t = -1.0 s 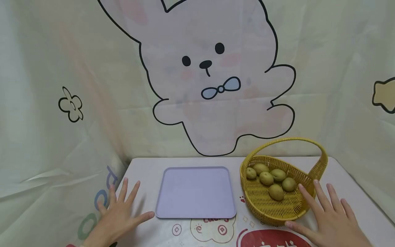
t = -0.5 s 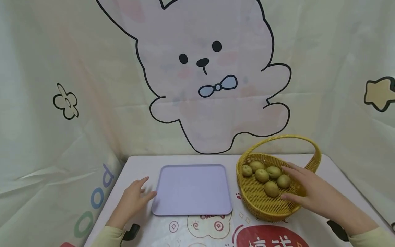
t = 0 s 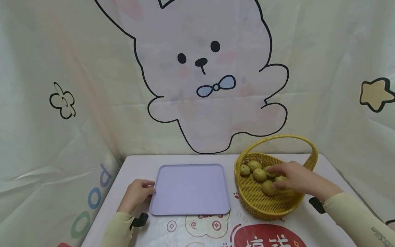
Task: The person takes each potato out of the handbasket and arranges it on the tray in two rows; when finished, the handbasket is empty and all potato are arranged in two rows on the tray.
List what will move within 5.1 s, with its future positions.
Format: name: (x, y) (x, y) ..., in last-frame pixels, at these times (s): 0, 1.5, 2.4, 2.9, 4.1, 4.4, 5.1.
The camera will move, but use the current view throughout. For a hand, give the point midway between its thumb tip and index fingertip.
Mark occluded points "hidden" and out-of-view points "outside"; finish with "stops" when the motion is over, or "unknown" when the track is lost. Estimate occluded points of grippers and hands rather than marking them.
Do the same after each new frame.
small yellow potato: (269, 188) (268, 191) (228, 196) (182, 180) (173, 177) stops
right hand: (273, 180) (270, 191) (232, 193) (185, 178) (181, 174) (191, 188) (254, 200)

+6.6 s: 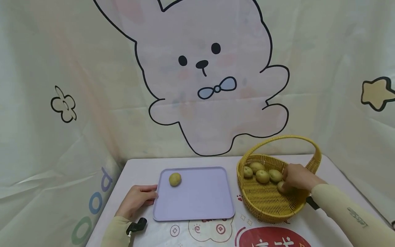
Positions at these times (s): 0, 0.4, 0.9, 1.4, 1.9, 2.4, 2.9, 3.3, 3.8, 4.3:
small yellow potato: (283, 187) (283, 187) (278, 186) (259, 189) (214, 196) (198, 182) (194, 181) stops
right hand: (291, 187) (289, 187) (283, 188) (262, 192) (217, 197) (201, 183) (194, 181) stops

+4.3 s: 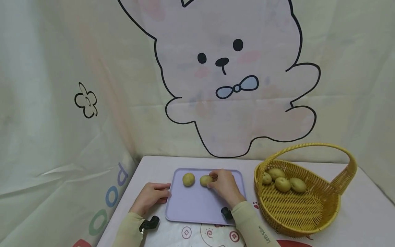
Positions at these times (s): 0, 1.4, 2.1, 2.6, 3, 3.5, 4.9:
small yellow potato: (297, 185) (297, 185) (297, 185) (297, 185) (298, 184) (293, 196) (225, 181)
right hand: (211, 182) (304, 185) (302, 182) (300, 186) (301, 185) (298, 198) (228, 181)

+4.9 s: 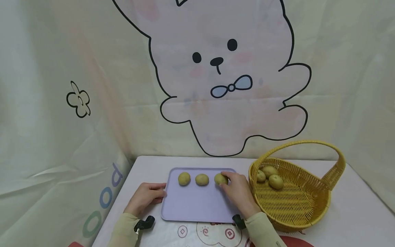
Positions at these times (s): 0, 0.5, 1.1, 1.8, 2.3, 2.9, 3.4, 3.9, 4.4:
right hand: (224, 179) (224, 179) (224, 179) (222, 180) (257, 197) (282, 176) (280, 182) stops

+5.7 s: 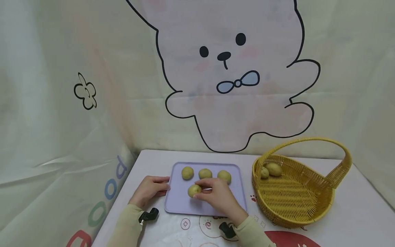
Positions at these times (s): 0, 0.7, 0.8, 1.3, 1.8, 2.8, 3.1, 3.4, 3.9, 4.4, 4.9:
small yellow potato: (194, 191) (181, 196) stops
right hand: (196, 191) (182, 197) (182, 197) (186, 198) (185, 198) (237, 199) (271, 189) (284, 172) (281, 167) stops

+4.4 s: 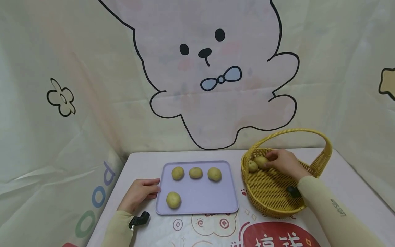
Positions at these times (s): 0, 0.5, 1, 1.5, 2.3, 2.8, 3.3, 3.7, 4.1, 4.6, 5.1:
oval yellow potato: (262, 163) (261, 163) (269, 164) (263, 183) (200, 194) (195, 200) (196, 198) (196, 193) (195, 195) stops
right hand: (268, 162) (267, 162) (276, 165) (268, 185) (206, 195) (199, 200) (200, 197) (202, 194) (201, 197) (201, 198) (230, 199)

